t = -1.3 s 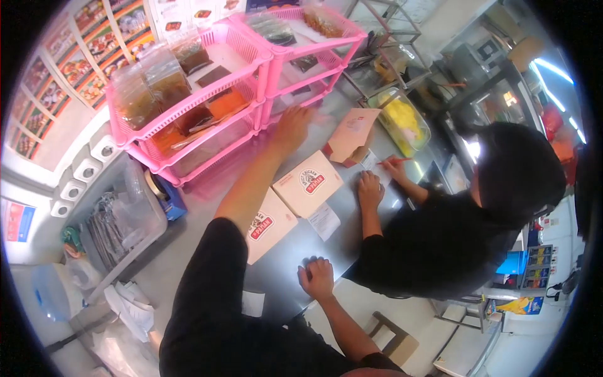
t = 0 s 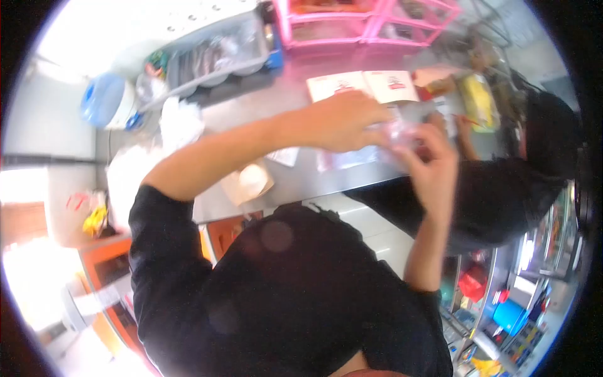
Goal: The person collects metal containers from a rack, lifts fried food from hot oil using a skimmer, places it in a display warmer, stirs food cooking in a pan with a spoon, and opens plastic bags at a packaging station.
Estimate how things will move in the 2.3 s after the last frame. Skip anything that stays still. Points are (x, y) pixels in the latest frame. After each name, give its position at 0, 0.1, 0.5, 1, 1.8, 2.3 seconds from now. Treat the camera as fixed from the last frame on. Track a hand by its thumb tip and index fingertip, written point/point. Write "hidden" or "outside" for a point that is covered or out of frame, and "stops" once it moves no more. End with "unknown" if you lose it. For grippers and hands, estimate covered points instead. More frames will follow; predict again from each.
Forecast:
small clear plastic zip bag: (397, 133) (392, 140) (401, 147) (397, 141) (392, 132) (399, 133)
left hand: (384, 143)/(385, 129) (383, 149)/(379, 140) (395, 155)/(402, 140) (391, 147)/(401, 128) (390, 142)/(398, 120) (394, 145)/(407, 118)
right hand: (401, 148)/(408, 137) (396, 153)/(405, 141) (408, 162)/(411, 154) (411, 146)/(412, 144) (407, 136)/(408, 136) (417, 137)/(411, 135)

